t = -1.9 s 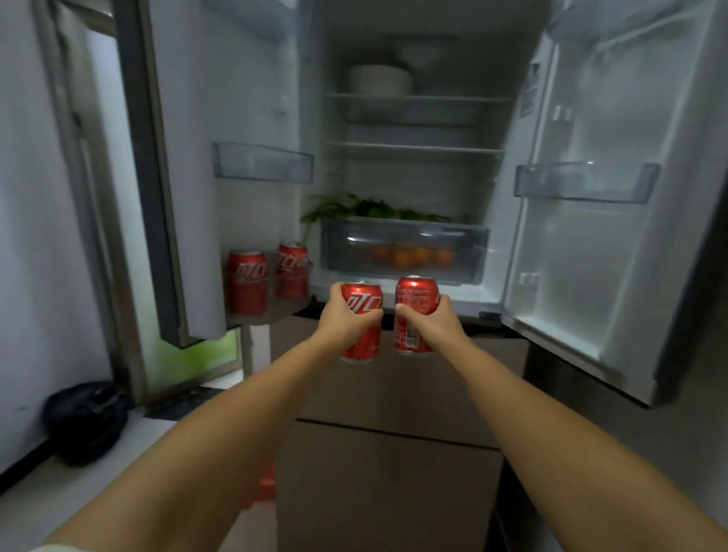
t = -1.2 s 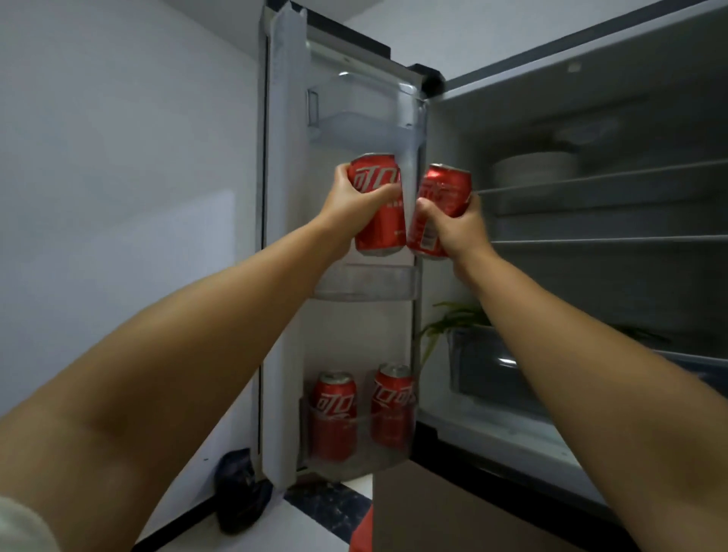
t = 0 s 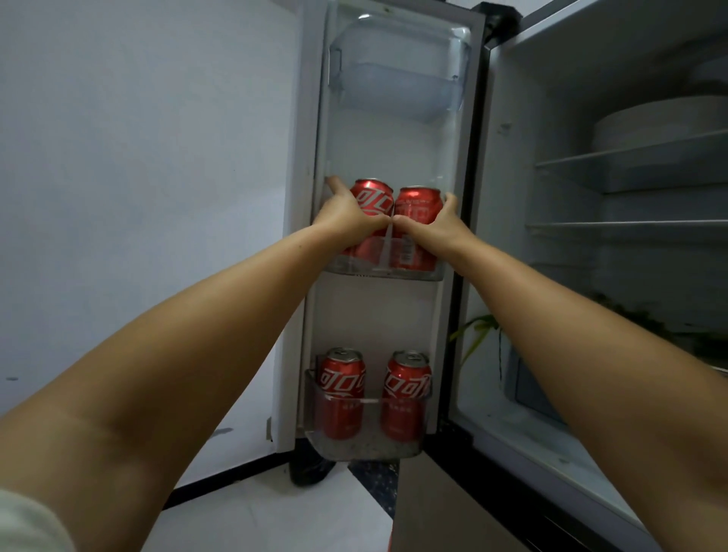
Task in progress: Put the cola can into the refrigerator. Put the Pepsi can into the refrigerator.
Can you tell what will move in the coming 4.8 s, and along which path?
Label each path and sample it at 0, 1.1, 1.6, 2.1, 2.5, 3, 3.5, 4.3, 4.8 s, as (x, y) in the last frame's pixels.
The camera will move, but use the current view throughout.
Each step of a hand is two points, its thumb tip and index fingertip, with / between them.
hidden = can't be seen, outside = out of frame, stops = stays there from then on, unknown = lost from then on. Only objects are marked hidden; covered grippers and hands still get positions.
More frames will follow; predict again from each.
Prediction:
red Coca-Cola can: (369, 219) (300, 222) hidden hidden hidden hidden hidden hidden hidden
left hand: (390, 215)/(335, 176) outside outside outside outside outside outside outside outside
right hand: (393, 217)/(442, 194) (11, 450)/(38, 407) outside outside outside outside outside outside outside

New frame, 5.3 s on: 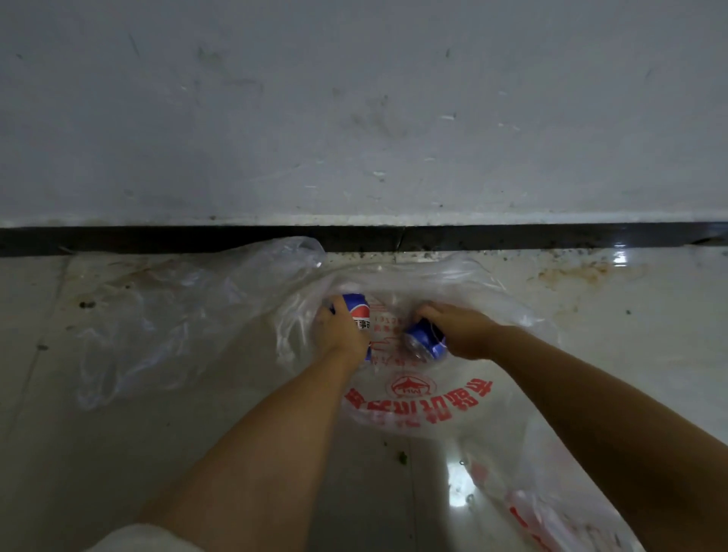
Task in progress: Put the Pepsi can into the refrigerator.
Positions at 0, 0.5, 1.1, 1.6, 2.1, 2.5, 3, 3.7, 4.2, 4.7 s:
blue Pepsi can: (354, 324) (380, 329) (389, 409) hidden hidden hidden hidden hidden hidden hidden
blue Pepsi can: (428, 336) (435, 335) (493, 419) hidden hidden hidden hidden hidden hidden hidden
left hand: (364, 331)/(333, 297) (405, 327)/(357, 303) (431, 403)/(373, 378) unknown
right hand: (422, 333)/(415, 331) (425, 312)/(441, 328) (459, 401)/(489, 401) unknown

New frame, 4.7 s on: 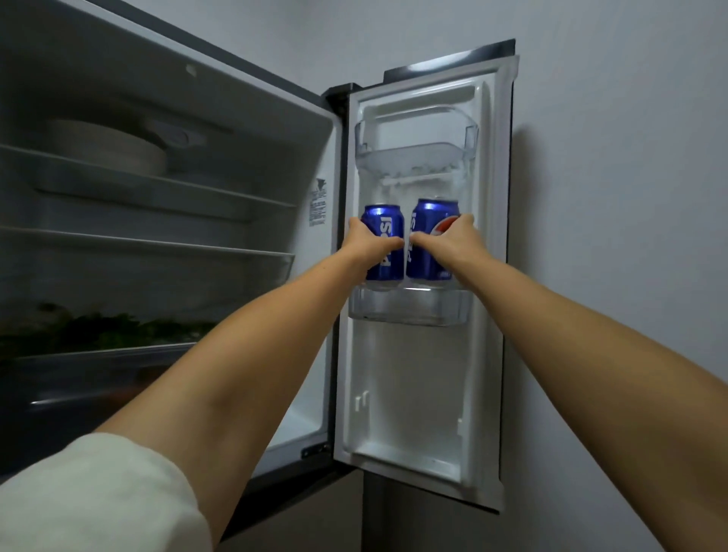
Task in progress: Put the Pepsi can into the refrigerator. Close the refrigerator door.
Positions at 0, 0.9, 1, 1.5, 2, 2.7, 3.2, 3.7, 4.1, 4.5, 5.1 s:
blue Pepsi can: (383, 245) (387, 273) (385, 273) (399, 273) (399, 273) hidden hidden hidden hidden hidden hidden
blue Pepsi can: (433, 240) (422, 275) (422, 277) (443, 276) (443, 276) hidden hidden hidden hidden hidden hidden
refrigerator door with paper and blue energy label: (424, 273) (424, 273) (424, 273) (435, 264) (435, 265) (356, 272) (302, 271) (307, 283) (305, 261) stops
left hand: (405, 243)/(371, 226) (391, 276)/(356, 251) (389, 277)/(360, 254) (406, 294)/(383, 268) (431, 350)/(399, 298) (342, 459)/(320, 408) (217, 409)/(191, 381) (207, 412)/(191, 384) outside unknown
right hand: (410, 232)/(448, 221) (420, 264)/(442, 236) (429, 263)/(445, 238) (506, 307)/(520, 291) (486, 365)/(502, 345) (331, 465)/(326, 410) (209, 439)/(203, 384) (207, 436)/(202, 383) outside unknown

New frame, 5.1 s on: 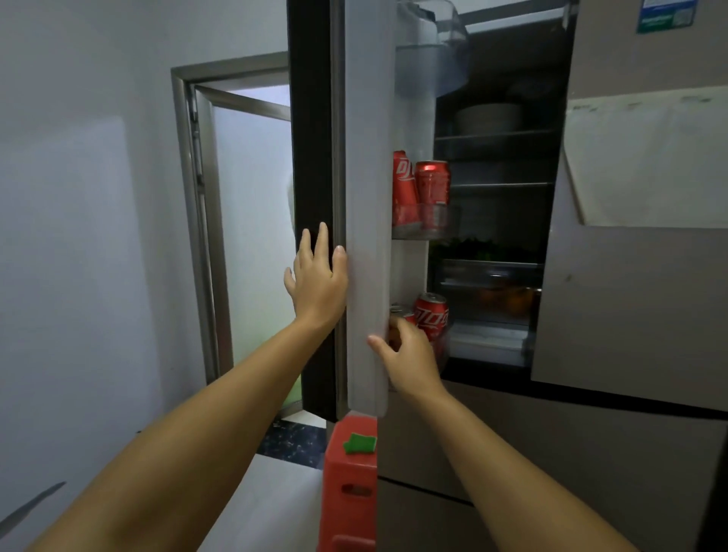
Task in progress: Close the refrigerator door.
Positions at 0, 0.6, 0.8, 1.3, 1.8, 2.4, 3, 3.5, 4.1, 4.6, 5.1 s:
refrigerator door with paper and blue energy label: (648, 188) (648, 188) (648, 188) (648, 188) (673, 184) (670, 180) (711, 183) (716, 179) (674, 175) (659, 184) (662, 177)
refrigerator door with lined paper sheets: (353, 193) (455, 198) (457, 200) (455, 210) (452, 214) (446, 213) (437, 215) (454, 204) (448, 205) stops
left hand: (339, 244)/(323, 221) (506, 289)/(516, 250) (528, 283)/(530, 253) (520, 280)/(525, 268) (491, 279)/(507, 268) (475, 280)/(493, 267) (476, 282)/(492, 269) (520, 281)/(542, 253) (549, 271)/(551, 241) stops
right hand: (365, 334)/(379, 319) (493, 352)/(513, 302) (499, 359)/(518, 304) (549, 317)/(547, 293) (538, 319)/(519, 306) (521, 319)/(505, 293) (575, 326)/(572, 325) (606, 288)/(640, 240) (560, 268)/(574, 237) (547, 268)/(561, 235) (543, 264)/(559, 238)

